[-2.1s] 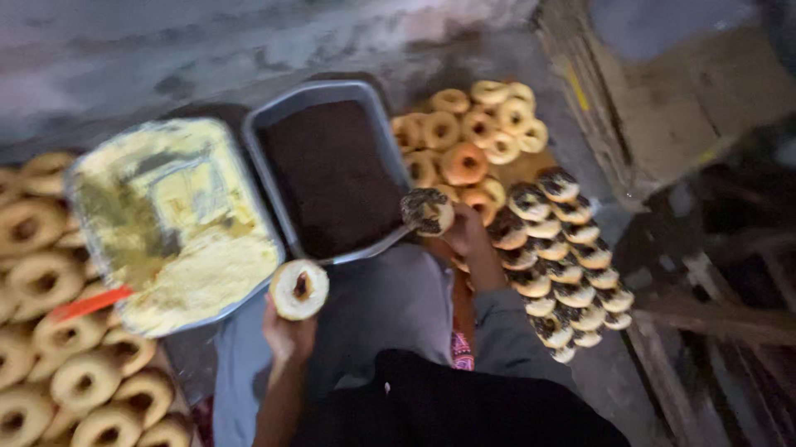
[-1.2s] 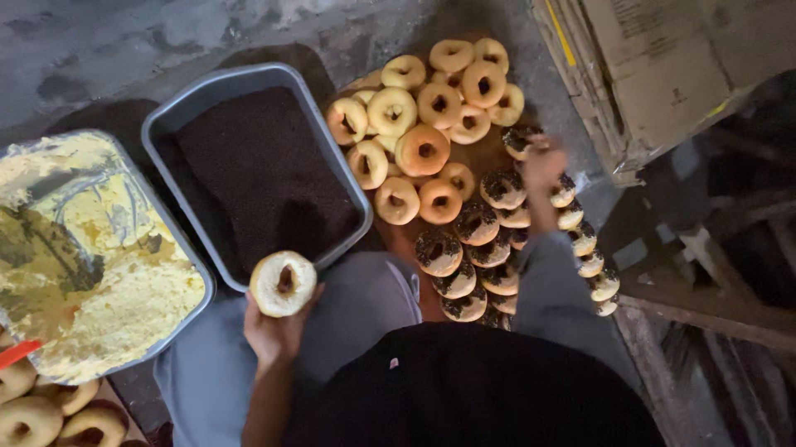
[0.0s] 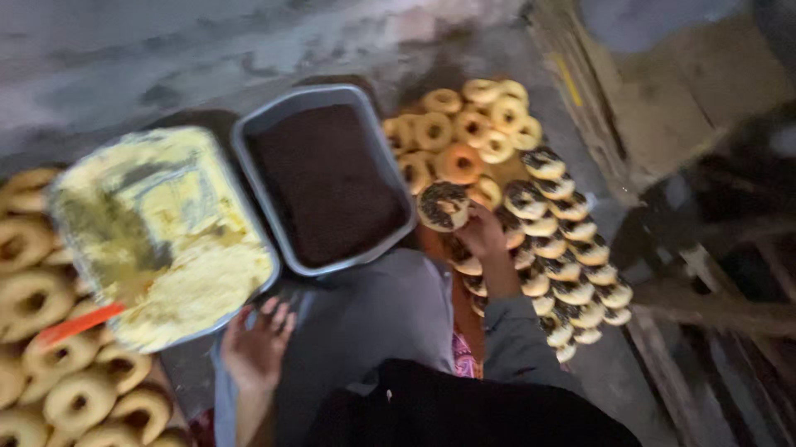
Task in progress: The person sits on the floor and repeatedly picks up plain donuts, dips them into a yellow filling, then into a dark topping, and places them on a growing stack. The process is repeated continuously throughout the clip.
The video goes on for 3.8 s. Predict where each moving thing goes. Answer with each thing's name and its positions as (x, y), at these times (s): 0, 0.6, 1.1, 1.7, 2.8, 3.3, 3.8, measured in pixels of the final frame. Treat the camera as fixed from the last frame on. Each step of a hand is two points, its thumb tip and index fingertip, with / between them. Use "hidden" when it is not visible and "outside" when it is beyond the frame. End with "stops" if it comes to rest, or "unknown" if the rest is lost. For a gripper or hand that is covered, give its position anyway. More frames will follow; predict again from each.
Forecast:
ring donut: (443, 206) (526, 188) (521, 180) stops
ring donut: (485, 192) (485, 192) (485, 192) (500, 205) (167, 342) (198, 275) (222, 337)
ring donut: (473, 211) (473, 211) (473, 211) (476, 220) (178, 367) (201, 358) (224, 342)
left hand: (230, 321)/(248, 309) (238, 302)/(258, 292) (248, 297)/(265, 288) (310, 289)/(321, 275) (130, 389)/(161, 348) (147, 384)/(178, 345) (180, 354)/(210, 321)
right hand: (469, 206)/(459, 196) (548, 195)/(550, 188) (480, 213)/(486, 174) (478, 221)/(503, 197) (184, 354)/(156, 347) (191, 327)/(171, 313) (242, 355)/(206, 332)

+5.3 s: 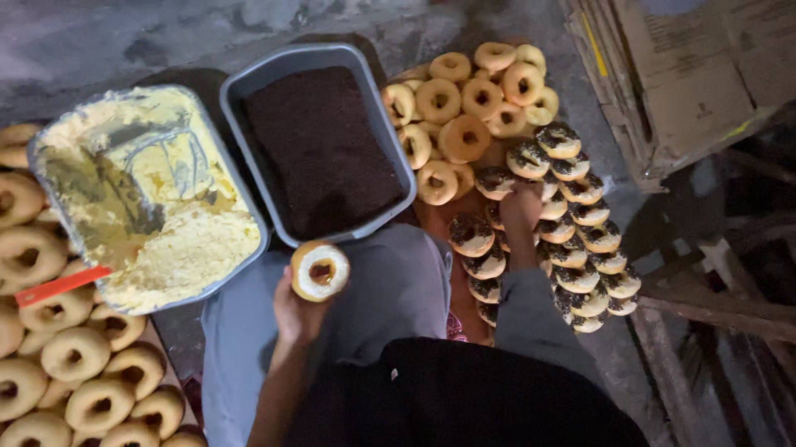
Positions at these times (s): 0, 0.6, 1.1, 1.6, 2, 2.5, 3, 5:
ring donut: (320, 271) (337, 185) (386, 205) (545, 253) (539, 250) (480, 214) (464, 204) (446, 218)
pale ring donut: (439, 101) (439, 101) (439, 101) (439, 101) (439, 101) (439, 101) (421, 78) outside
ring donut: (435, 183) (435, 183) (435, 183) (443, 178) (432, 177) (428, 135) hidden (306, 291)
left hand: (286, 269)/(317, 254) (223, 303)/(245, 291) (272, 278)/(291, 273) (453, 201)/(459, 186) (454, 187)/(452, 178) (463, 152)/(457, 141) (440, 107)/(440, 95) (90, 417)/(108, 381)
right hand: (500, 186)/(504, 183) (337, 182)/(334, 169) (410, 191)/(397, 186) (561, 262)/(558, 248) (564, 258)/(556, 243) (502, 224)/(500, 211) (472, 216)/(484, 195) (292, 287)/(284, 255)

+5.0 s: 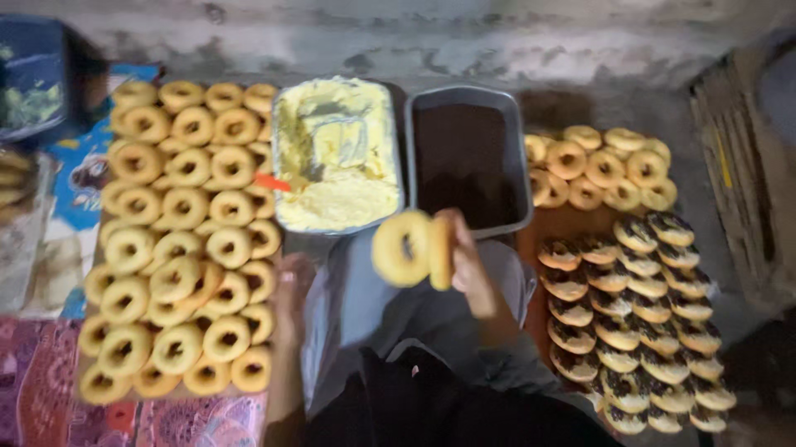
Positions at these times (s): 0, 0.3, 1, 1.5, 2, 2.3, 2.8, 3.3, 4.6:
ring donut: (440, 251) (358, 271) (324, 198) (328, 218) (338, 247) (369, 246) (463, 200) (558, 235) (599, 224)
ring donut: (403, 247) (340, 277) (307, 256) (320, 263) (330, 258) (359, 256) (385, 261) (366, 258) (457, 200)
left hand: (273, 275)/(287, 260) (311, 268)/(339, 253) (275, 265)/(297, 245) (288, 265)/(309, 247) (307, 249)/(335, 235) (334, 241)/(361, 231) (358, 251)/(383, 245) (340, 249)/(366, 245) (373, 246)/(390, 240)
right hand: (438, 239)/(439, 215) (368, 266)/(358, 233) (327, 223)/(317, 208) (328, 238)/(318, 221) (358, 282)/(342, 262) (388, 274)/(376, 239) (463, 206)/(461, 194) (585, 240)/(580, 232) (453, 202)/(455, 191)

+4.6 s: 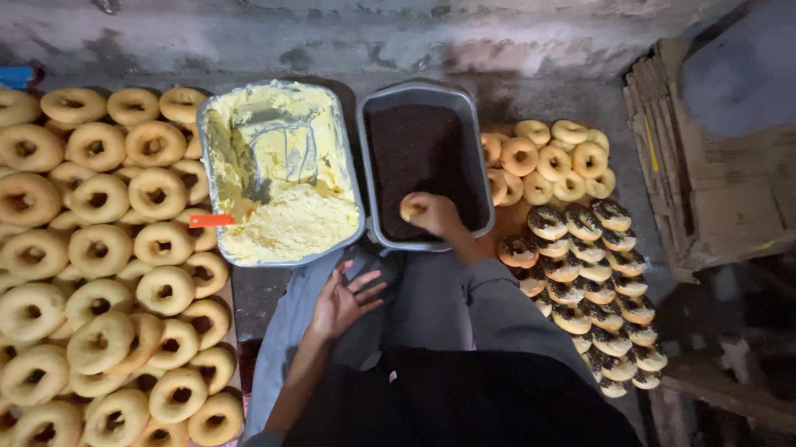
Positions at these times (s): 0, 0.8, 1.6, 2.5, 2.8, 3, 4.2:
ring donut: (415, 207) (513, 225) (516, 227) (510, 218) (503, 224) stops
plain ring donut: hidden (497, 181) (497, 181) (497, 181) (497, 181) (490, 180) (292, 291)
left hand: (334, 272)/(351, 263) (332, 258)/(354, 251) (329, 258)/(353, 250) (325, 259)/(349, 249) (323, 258)/(350, 249) (320, 257)/(348, 248) (289, 288)/(262, 271)
right hand: (411, 210)/(411, 197) (532, 228)/(534, 221) (543, 248)/(576, 220) (497, 235)/(532, 214) (502, 197)/(529, 185) (488, 181)/(505, 173) (372, 263)/(369, 242)

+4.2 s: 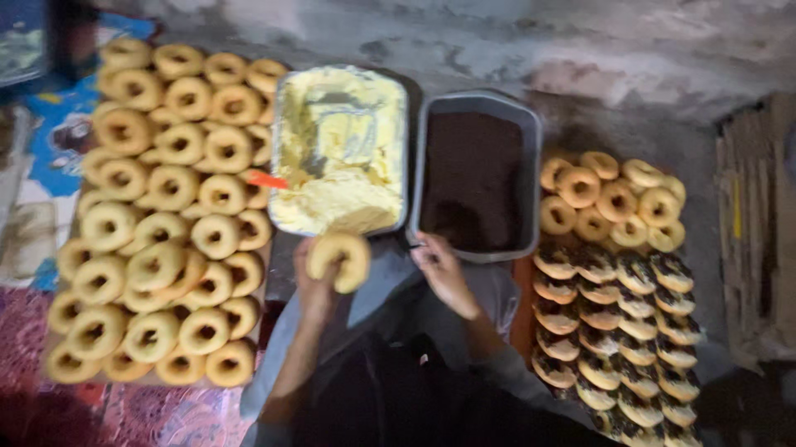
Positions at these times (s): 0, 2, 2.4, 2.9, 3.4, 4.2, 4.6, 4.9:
plain ring donut: (338, 261) (182, 205) stops
ring donut: (578, 186) (570, 161) (589, 180) (373, 288) (314, 255) (311, 251) (309, 261) (336, 261)
ring donut: (556, 174) (562, 161) (585, 183) (414, 267) (336, 199) (333, 205) (302, 255) (345, 240)
left hand: (336, 257)/(316, 236) (217, 227)/(181, 235) (268, 244)/(241, 243) (352, 269)/(385, 260) (275, 252)/(307, 243) (270, 252)/(300, 237) (271, 251)/(309, 239) (296, 255)/(330, 245)
right hand: (418, 254)/(419, 234) (559, 165)/(582, 168) (588, 183)/(610, 184) (397, 289)/(408, 256) (334, 214)/(325, 198) (327, 231)/(320, 212) (324, 271)/(310, 244) (345, 268)/(341, 239)

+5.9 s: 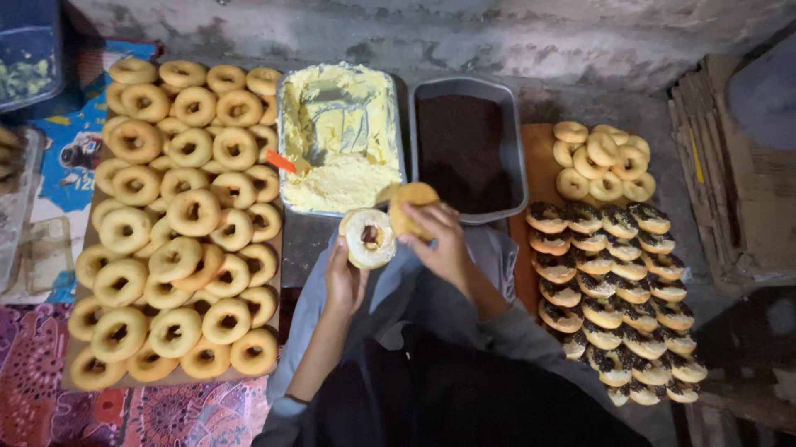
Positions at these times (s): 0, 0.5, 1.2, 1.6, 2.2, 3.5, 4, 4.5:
ring donut: (369, 237) (373, 228) (387, 237) (391, 230) (436, 257) (566, 172) (546, 172) (546, 172)
ring donut: (414, 210) (411, 219) (522, 197) (561, 195) (555, 189) stops
left hand: (342, 238)/(359, 223) (348, 225)/(367, 212) (365, 231)/(382, 223) (368, 224)/(387, 213) (419, 240)/(425, 234) (387, 217)/(407, 213) stops
right hand: (394, 249)/(396, 219) (420, 246)/(406, 210) (544, 200)/(534, 186) (565, 209)/(574, 195) (482, 230)/(458, 230) (576, 179)/(583, 170) (618, 162)/(617, 165) (599, 154)/(594, 167)

